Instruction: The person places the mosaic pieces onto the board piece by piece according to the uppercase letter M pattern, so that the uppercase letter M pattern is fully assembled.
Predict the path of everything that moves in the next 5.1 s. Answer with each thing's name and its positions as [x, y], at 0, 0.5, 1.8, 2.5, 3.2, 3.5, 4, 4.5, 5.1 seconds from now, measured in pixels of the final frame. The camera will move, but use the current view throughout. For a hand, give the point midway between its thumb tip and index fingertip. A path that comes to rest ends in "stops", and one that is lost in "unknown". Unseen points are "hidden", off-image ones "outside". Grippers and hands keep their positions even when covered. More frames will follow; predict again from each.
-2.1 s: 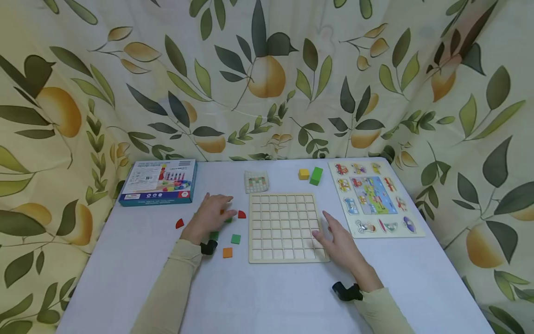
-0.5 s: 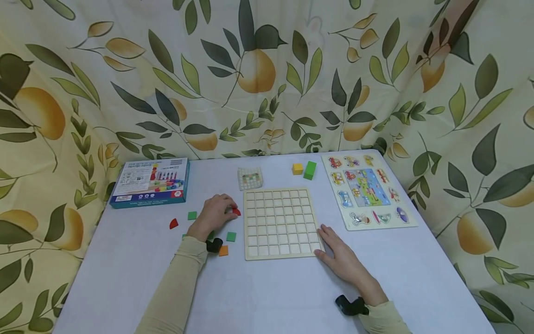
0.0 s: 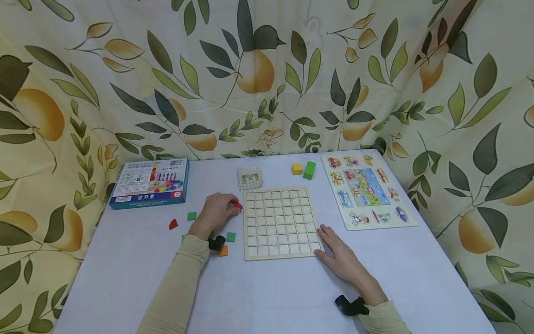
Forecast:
red quarter-circle mosaic piece: [238, 205] [252, 202] [294, 206] [297, 208] stops
left hand: [249, 206] [263, 203] [305, 207] [308, 210] [307, 210] [297, 205] [260, 203] [238, 206] [234, 216]

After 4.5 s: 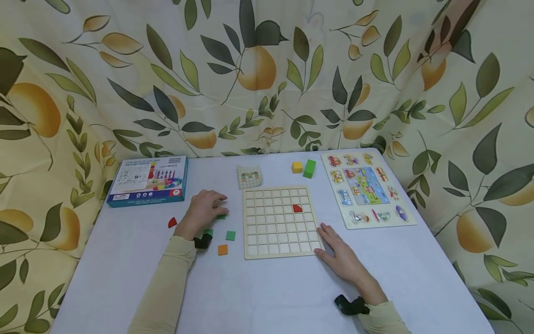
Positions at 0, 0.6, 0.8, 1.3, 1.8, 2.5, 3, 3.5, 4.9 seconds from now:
green square mosaic piece: [222, 216] [222, 216] [222, 215] [225, 209] [238, 204] [256, 201] [267, 201] [277, 203] [288, 206]
left hand: [238, 204] [234, 214] [233, 215] [235, 211] [248, 206] [266, 204] [278, 205] [287, 205] [298, 209]

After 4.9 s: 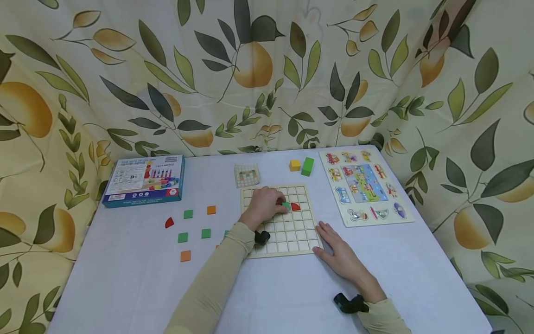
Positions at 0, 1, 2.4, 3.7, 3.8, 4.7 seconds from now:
orange square mosaic piece: [211, 210] [211, 210] [211, 210] [211, 210] [211, 210] [224, 203]
left hand: [296, 207] [297, 208] [246, 199] [221, 211] [221, 211] [235, 204]

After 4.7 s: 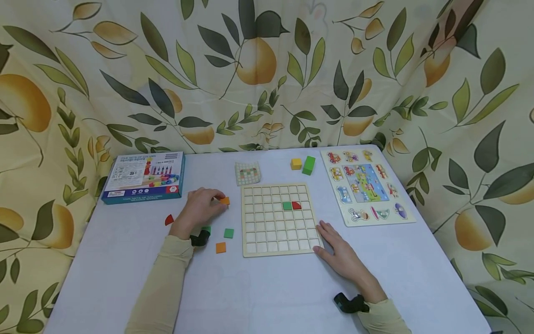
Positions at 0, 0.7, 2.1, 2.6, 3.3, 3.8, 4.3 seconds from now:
orange square mosaic piece: [224, 201] [245, 198] [276, 202] [278, 205] stops
left hand: [236, 202] [256, 199] [287, 204] [288, 206] [289, 207] [286, 206] [268, 204]

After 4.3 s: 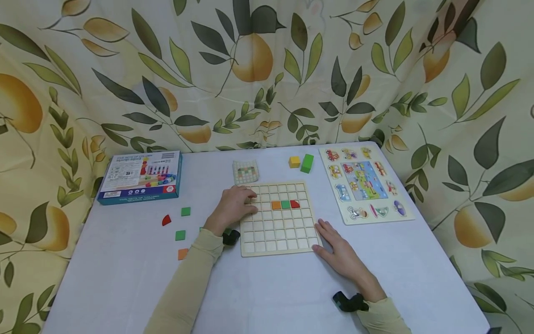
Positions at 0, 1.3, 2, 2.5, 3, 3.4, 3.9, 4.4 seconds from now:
green square mosaic piece: [185, 212] [185, 212] [187, 208] [212, 202] [237, 196] [255, 197] [265, 201] [266, 204]
left hand: [266, 203] [196, 211] [196, 210] [222, 203] [246, 197] [264, 198] [275, 202] [276, 205]

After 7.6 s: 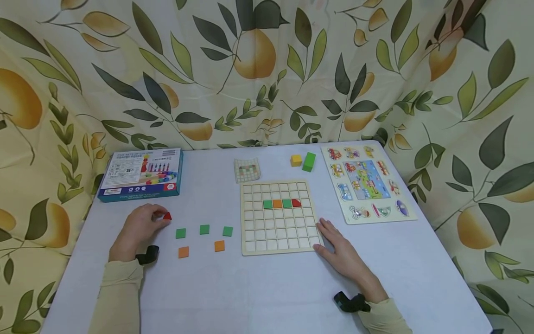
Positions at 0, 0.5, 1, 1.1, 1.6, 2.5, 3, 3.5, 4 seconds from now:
red quarter-circle mosaic piece: [167, 216] [177, 206] [207, 197] [214, 192] [239, 191] [256, 201] [258, 203] stops
left hand: [179, 218] [190, 209] [221, 199] [228, 196] [253, 194] [270, 205] [271, 205] [262, 205] [244, 215]

